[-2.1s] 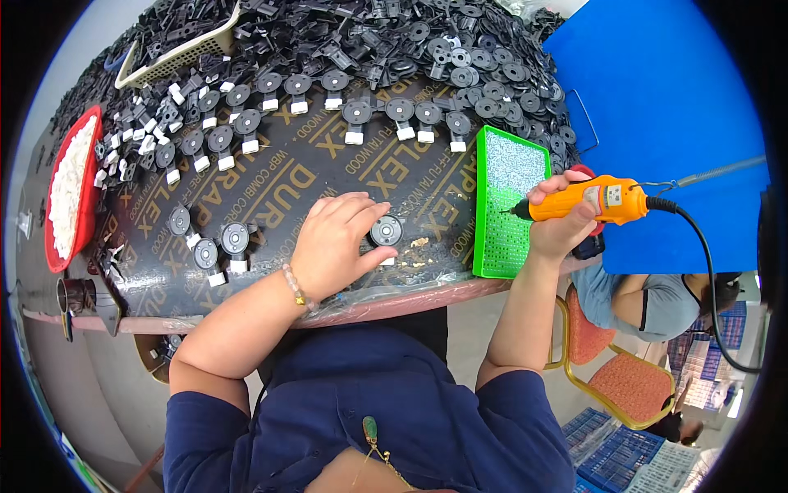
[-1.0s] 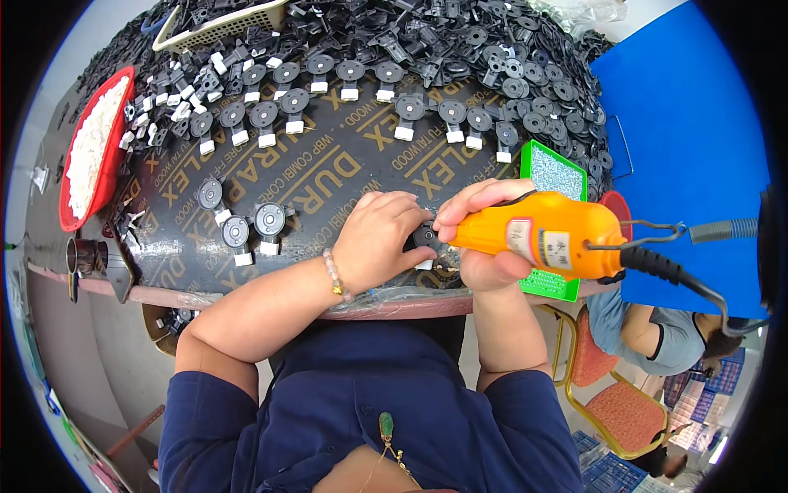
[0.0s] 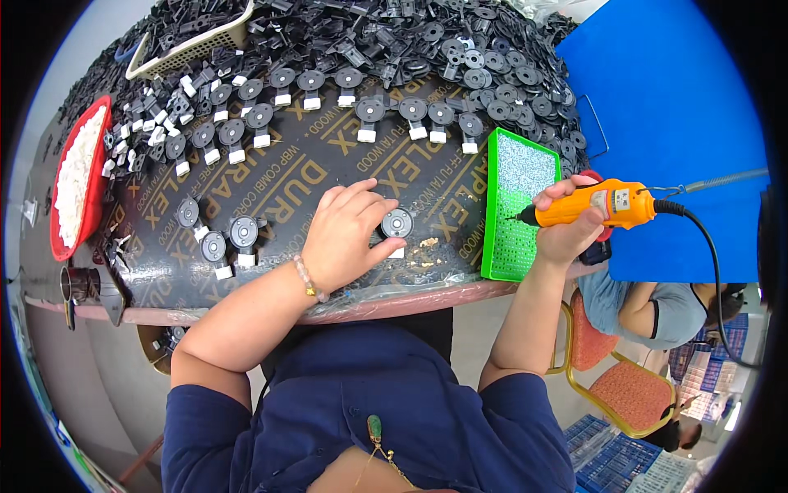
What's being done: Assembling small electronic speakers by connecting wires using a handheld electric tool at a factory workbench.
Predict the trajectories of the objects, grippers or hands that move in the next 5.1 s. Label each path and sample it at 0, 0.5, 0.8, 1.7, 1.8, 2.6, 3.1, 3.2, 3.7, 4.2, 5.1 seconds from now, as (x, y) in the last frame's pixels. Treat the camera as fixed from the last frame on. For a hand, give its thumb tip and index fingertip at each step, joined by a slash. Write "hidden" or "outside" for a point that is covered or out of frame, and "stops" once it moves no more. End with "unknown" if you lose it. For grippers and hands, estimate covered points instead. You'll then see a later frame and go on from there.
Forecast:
orange electric screwdriver: (589, 205) (595, 246) (517, 223) (595, 248) (592, 240) (595, 216) (603, 253) (566, 246) (501, 211) (595, 224) (611, 243)
black disc part with white tab: (396, 224) (397, 226) (399, 226) (260, 232) stops
black disc part with white tab: (259, 117) (259, 117) (259, 117) (259, 117) (259, 117) (391, 232) (396, 231) stops
left hand: (397, 244)/(394, 207) (396, 244)/(396, 209) (397, 244)/(399, 209) (263, 223)/(246, 189) (253, 162)/(240, 140) (388, 249)/(400, 218) (395, 250)/(396, 216) (393, 249)/(397, 215) (395, 252)/(397, 218) stops
right hand: (602, 221)/(578, 178) (623, 294)/(583, 195) (523, 268)/(468, 184) (625, 299)/(589, 197) (623, 287)/(585, 190) (606, 237)/(582, 186) (626, 311)/(598, 203) (583, 307)/(538, 194) (490, 257)/(443, 183) (616, 266)/(571, 183) (629, 282)/(597, 198)

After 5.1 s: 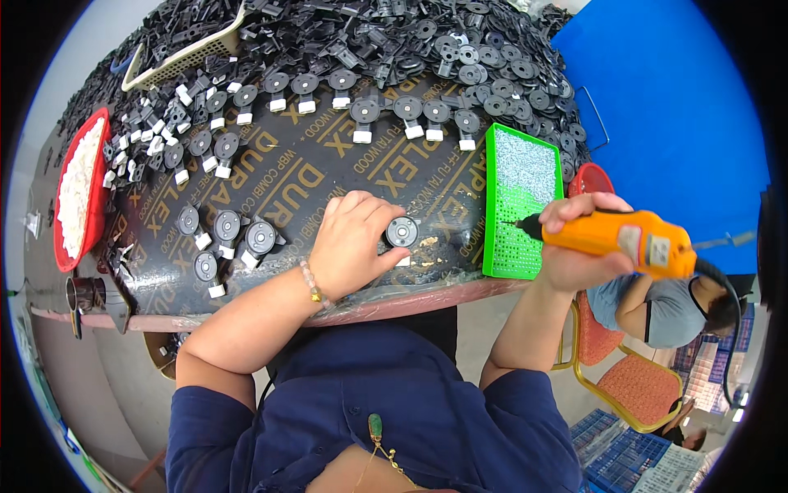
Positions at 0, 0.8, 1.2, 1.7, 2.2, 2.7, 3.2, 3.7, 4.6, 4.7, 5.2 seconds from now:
orange electric screwdriver: (613, 238) (500, 211) (558, 214) (597, 204) (596, 208) (567, 255) (512, 239) (585, 257) (598, 215) (600, 219) (614, 250)
black disc part with white tab: (400, 232) (403, 234) (400, 232) (405, 231) (404, 233) (405, 232) (406, 232) (326, 233) (274, 232) stops
black disc part with white tab: (225, 147) (225, 147) (225, 147) (225, 147) (225, 147) (225, 147) (225, 147) (225, 147) (388, 239) (390, 236) (395, 237)
left hand: (401, 252)/(402, 215) (405, 252)/(404, 217) (401, 250)/(402, 215) (402, 250)/(406, 213) (402, 250)/(406, 213) (403, 251)/(406, 214) (402, 251)/(406, 214) (332, 244)/(323, 210) (385, 256)/(390, 227) (390, 255)/(391, 228) (394, 255)/(394, 221)
right hand: (632, 278)/(598, 192) (499, 257)/(443, 180) (586, 258)/(519, 170) (607, 223)/(583, 176) (607, 226)/(583, 178) (584, 320)/(538, 206) (502, 289)/(452, 209) (617, 311)/(559, 214) (610, 237)/(583, 185) (608, 241)/(583, 188) (631, 297)/(599, 198)

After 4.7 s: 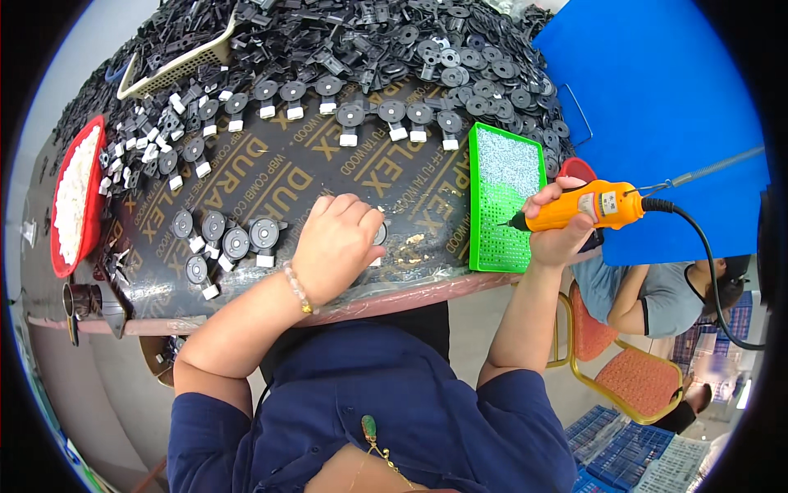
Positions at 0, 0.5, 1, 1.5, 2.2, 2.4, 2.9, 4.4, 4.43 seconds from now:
orange electric screwdriver: (581, 207) (595, 234) (492, 196) (528, 199) (581, 202) (590, 211) (517, 225) (581, 197) (580, 196)
left hand: (377, 253)/(377, 226) (381, 253)/(380, 220) (385, 255)/(384, 221) (385, 255)/(384, 222) (387, 254)/(386, 215) (389, 254)/(387, 210) (385, 244)/(383, 235) (388, 250)/(381, 213) (390, 250)/(383, 213)
right hand: (591, 227)/(563, 179) (616, 279)/(577, 185) (495, 240)/(438, 169) (554, 240)/(477, 169) (593, 222)/(566, 174) (608, 237)/(574, 178) (548, 299)/(469, 190) (586, 232)/(549, 168) (585, 223)/(553, 167)

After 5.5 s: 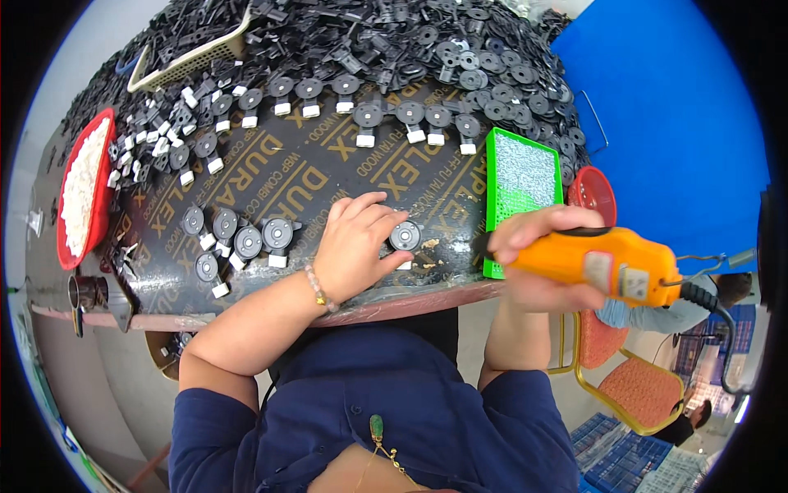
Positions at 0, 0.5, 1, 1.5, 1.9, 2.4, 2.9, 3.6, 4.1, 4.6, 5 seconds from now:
orange electric screwdriver: (586, 261) (519, 243) (511, 243) (530, 240) (576, 242) (610, 210) (601, 202) (521, 212) (517, 208) (537, 239) (543, 235)
black disc part with white tab: (404, 235) (406, 236) (407, 237) (388, 235) (296, 223) stops
black disc part with white tab: (206, 144) (206, 144) (206, 144) (206, 144) (202, 146) (391, 232) (392, 229) (403, 233) stops
left hand: (404, 256)/(405, 216) (406, 255)/(406, 217) (409, 256)/(408, 219) (390, 256)/(386, 221) (215, 155)/(206, 144) (383, 250)/(390, 219) (393, 249)/(394, 208) (405, 250)/(407, 215) (404, 250)/(406, 215) (406, 240)/(407, 227) (407, 244)/(404, 228)
right hand: (603, 324)/(561, 211) (530, 300)/(470, 203) (520, 299)/(461, 212) (566, 295)/(492, 206) (614, 288)/(563, 203) (623, 230)/(595, 179) (606, 218)/(584, 177) (533, 261)/(473, 177) (536, 253)/(477, 170) (565, 307)/(500, 196) (576, 302)/(512, 194)

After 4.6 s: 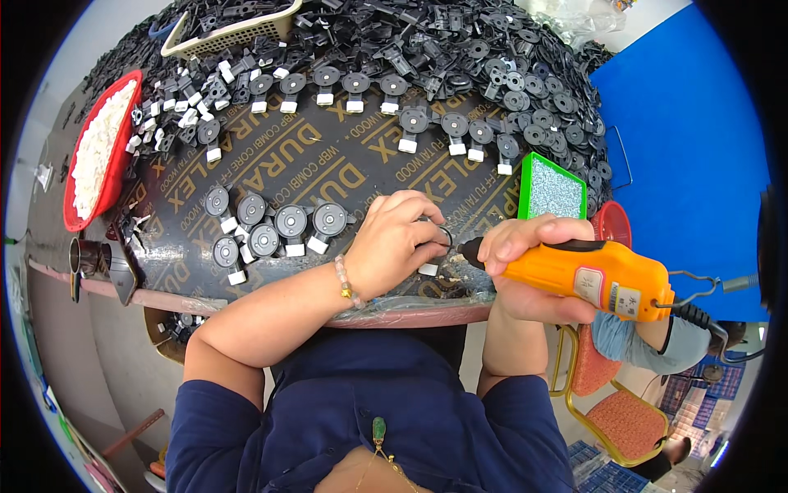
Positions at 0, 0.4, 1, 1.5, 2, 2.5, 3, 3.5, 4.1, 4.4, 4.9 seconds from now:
orange electric screwdriver: (579, 274) (583, 270) (553, 233) (626, 233) (626, 236) (569, 239) (544, 237) (625, 236) (621, 286) (584, 272) (591, 271)
left hand: (439, 252)/(442, 239) (439, 256)/(439, 240) (435, 263)/(440, 229) (437, 263)/(442, 225) (437, 265)/(442, 221) (435, 263)/(440, 224) (438, 262)/(440, 228) (439, 261)/(442, 219) (442, 267)/(458, 238) (435, 256)/(440, 243) (442, 264)/(441, 247)
right hand: (592, 339)/(550, 228) (601, 334)/(561, 228) (542, 270)/(502, 200) (631, 247)/(609, 204) (632, 255)/(612, 207) (576, 288)/(521, 195) (535, 286)/(490, 202) (631, 264)/(606, 207) (627, 334)/(597, 238) (596, 338)/(551, 229) (616, 332)/(577, 236)

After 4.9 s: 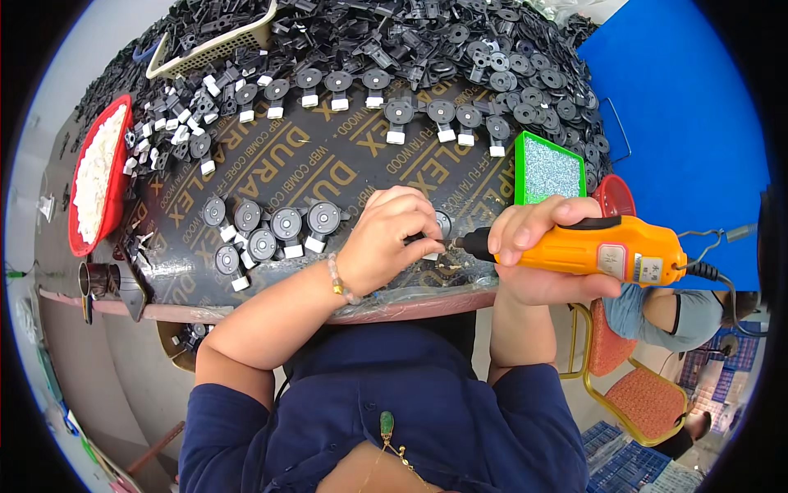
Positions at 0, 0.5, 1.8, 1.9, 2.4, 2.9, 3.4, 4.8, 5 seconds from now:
orange electric screwdriver: (589, 248) (547, 237) (649, 262) (651, 267) (642, 252) (639, 246) (643, 235) (585, 243) (560, 225)
black disc part with white tab: (435, 227) (435, 227) (349, 234) stops
black disc part with white tab: (199, 144) (199, 144) (199, 144) (199, 144) (198, 154) (199, 152) (315, 171) (423, 231) (423, 231)
left hand: (439, 253)/(436, 235) (431, 246)/(439, 208) (200, 136)/(193, 108) (198, 133)/(191, 105) (214, 157)/(208, 126) (220, 156)/(213, 130) (313, 184)/(316, 143) (425, 249)/(428, 204) (427, 247)/(432, 207)
right hand: (621, 311)/(569, 212) (556, 286)/(491, 205) (664, 289)/(642, 224) (666, 293)/(645, 228) (659, 281)/(635, 214) (657, 274)/(631, 209) (657, 258)/(632, 199) (600, 305)/(554, 194) (576, 285)/(519, 177)

